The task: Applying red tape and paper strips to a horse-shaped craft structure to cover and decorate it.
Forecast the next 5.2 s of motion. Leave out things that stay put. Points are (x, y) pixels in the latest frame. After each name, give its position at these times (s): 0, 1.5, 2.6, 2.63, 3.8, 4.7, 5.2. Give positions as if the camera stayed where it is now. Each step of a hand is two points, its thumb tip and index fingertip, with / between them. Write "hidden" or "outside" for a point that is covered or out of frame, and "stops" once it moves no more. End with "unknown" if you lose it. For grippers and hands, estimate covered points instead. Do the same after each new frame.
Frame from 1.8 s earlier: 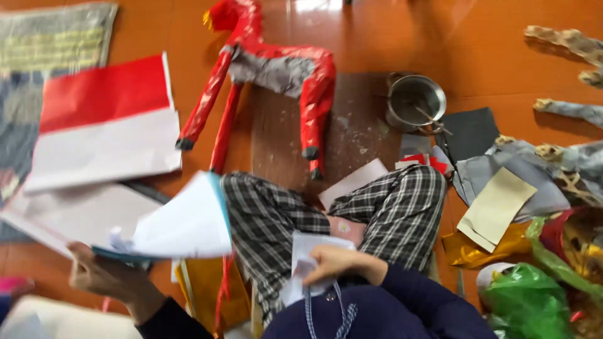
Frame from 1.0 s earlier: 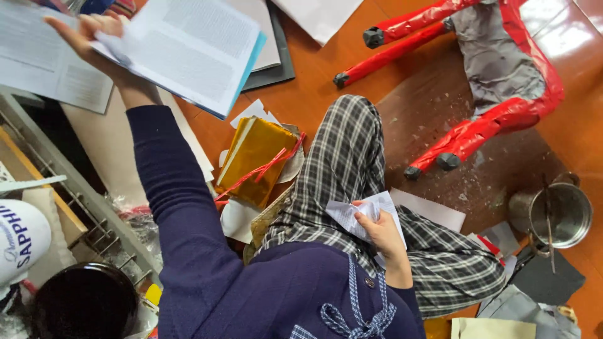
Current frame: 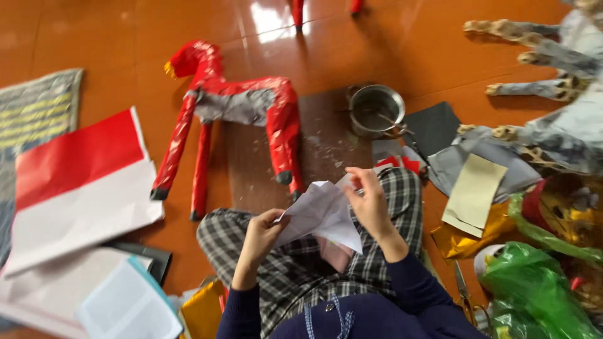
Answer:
white printed paper page: (320, 215) (249, 214) (322, 246) (322, 246) (285, 236) (310, 229) (316, 231)
left hand: (292, 222)/(293, 216) (221, 234)/(217, 201) (304, 234)/(306, 232) (304, 234)/(304, 235) (145, 271)/(141, 274) (308, 228)/(307, 220) (313, 262)/(303, 208)
right hand: (338, 190)/(340, 178) (349, 205)/(343, 200) (308, 225)/(314, 226) (308, 225)/(314, 227) (395, 166)/(393, 176) (323, 231)/(309, 182) (313, 213)/(308, 201)

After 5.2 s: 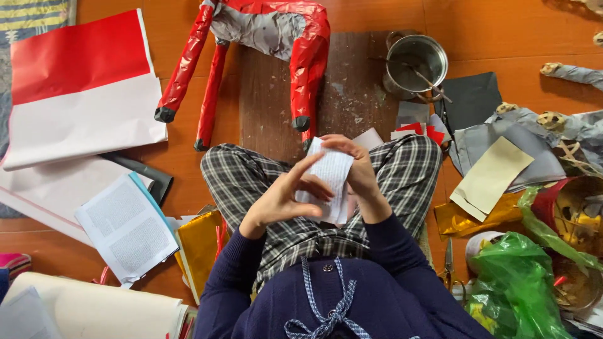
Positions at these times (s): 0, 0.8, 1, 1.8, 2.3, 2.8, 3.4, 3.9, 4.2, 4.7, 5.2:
white printed paper page: (325, 179) (308, 185) (310, 171) (299, 161) (276, 144) (280, 146) (277, 145) (226, 142) (216, 149) (287, 133) hidden
red and gray paper horse: (262, 28) (262, 28) (262, 28) (262, 28) (262, 28) (250, 19) (242, 12) (225, 7) (228, 56) (263, 90) (265, 92)
left hand: (319, 209)/(319, 151) (328, 187)/(323, 172) (314, 164)/(308, 148) (304, 171)/(299, 151) (278, 148)/(276, 138) (281, 146)/(281, 137) (276, 145)/(275, 136) (226, 148)/(219, 141) (217, 155)/(207, 145) (284, 144)/(286, 127) (318, 142)/(314, 143)
right hand: (325, 160)/(321, 147) (318, 160)/(305, 162) (325, 146)/(328, 125) (307, 163)/(301, 148) (307, 105)/(301, 99) (283, 67)/(301, 73) (292, 70)/(303, 62) (260, 99)/(259, 77) (348, 108)/(357, 88) (365, 141)/(369, 120) (367, 144)/(372, 122)

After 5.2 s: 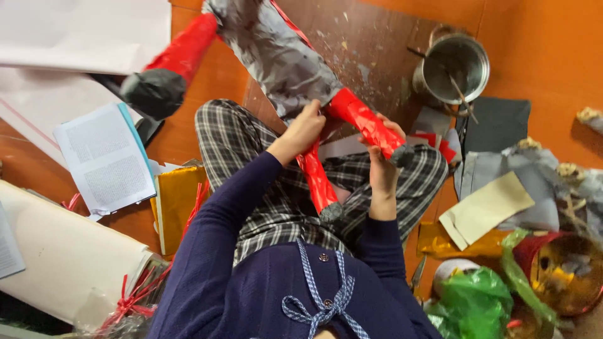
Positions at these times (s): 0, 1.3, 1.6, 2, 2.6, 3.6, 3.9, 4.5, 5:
red and gray paper horse: (278, 58) (294, 95) (289, 93) (291, 90) (288, 90) (287, 87) (286, 88) (290, 85) (292, 86)
left hand: (324, 124)/(319, 125) (188, 83)/(185, 77) (165, 37)/(149, 35) (168, 37)/(165, 32) (171, 26)/(176, 26) (176, 21)/(181, 22) (177, 24)/(181, 29) (168, 19)/(168, 23) (182, 27)/(185, 42)
right hand: (374, 148)/(386, 124) (459, 137)/(457, 105) (450, 148)/(452, 116) stops

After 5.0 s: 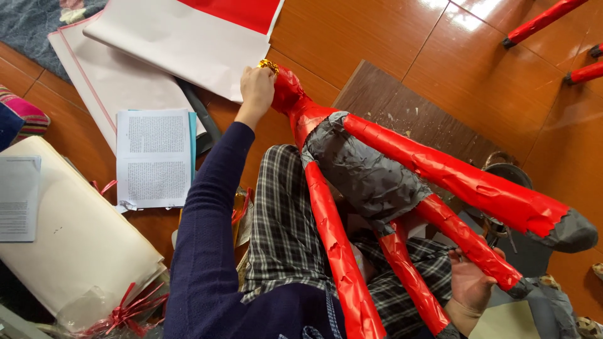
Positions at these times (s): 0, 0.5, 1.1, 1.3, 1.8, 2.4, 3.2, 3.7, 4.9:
left hand: (272, 74)/(269, 86) (253, 62)/(251, 60) (262, 74)/(262, 73) (263, 78)/(257, 69) (262, 66)/(269, 65) (268, 64)/(270, 66) (274, 77)/(275, 76) (270, 74)/(274, 77) (261, 78)/(265, 76)

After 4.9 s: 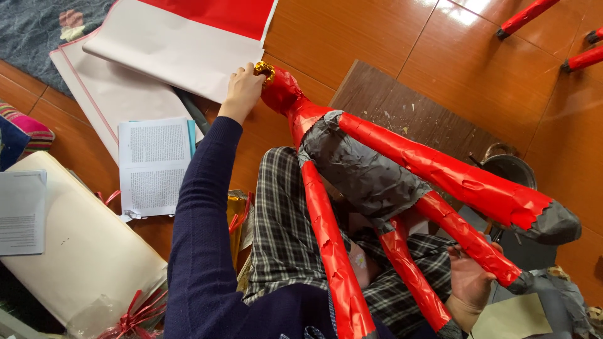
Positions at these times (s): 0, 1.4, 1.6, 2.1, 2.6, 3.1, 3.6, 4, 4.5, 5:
red and gray paper horse: (362, 170) (328, 165) (327, 164) (335, 167) (361, 172) (362, 171) (363, 171) (362, 170) (362, 164) (363, 89)
left hand: (255, 85)/(259, 82) (280, 69)/(254, 59) (281, 72)/(257, 62) (277, 67)/(269, 65) (259, 70)/(250, 61) (258, 76)/(254, 73) (271, 78)/(268, 84) (268, 76)/(264, 79) (315, 240)/(332, 190) (279, 145)/(278, 130)
right hand: (491, 277)/(494, 243) (500, 290)/(497, 254) (499, 290)/(496, 254) (500, 286)/(500, 250) (490, 277)/(492, 242) (490, 276)/(492, 242) (489, 277)/(492, 243) (490, 280)/(493, 246) (485, 270)/(500, 226) (433, 229)/(459, 204)

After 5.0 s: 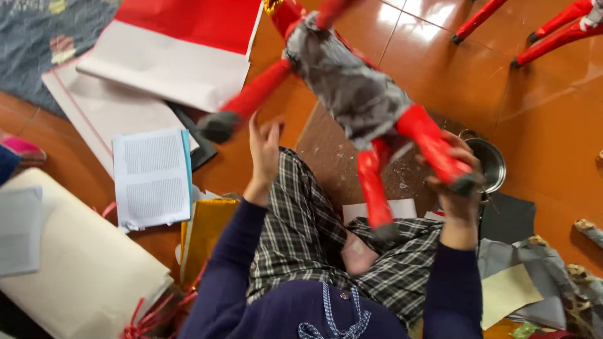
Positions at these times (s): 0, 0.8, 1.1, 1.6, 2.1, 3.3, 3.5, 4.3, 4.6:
red and gray paper horse: (349, 85) (319, 50) stops
red paper strip with white back: hidden hidden hidden hidden (467, 226) (391, 208) (374, 196) (356, 208) (357, 209)
red paper strip with white back: hidden hidden hidden hidden hidden (379, 217) (381, 224) (463, 241) (463, 241)
left hand: (281, 129)/(279, 116) (353, 205)/(344, 204) (356, 215)/(363, 209) (358, 219)/(356, 210) (357, 218)/(356, 212) (368, 202)/(370, 203) (361, 193)/(359, 195) (356, 202)/(355, 192) (358, 198)/(360, 188)
right hand: (427, 179)/(446, 154) (459, 206)/(460, 214) (478, 236)/(479, 232) (451, 219)/(454, 220) (487, 226)/(488, 229) (391, 218)/(391, 218) (396, 220)/(394, 221) (483, 244)/(491, 237) (419, 213)/(413, 215)

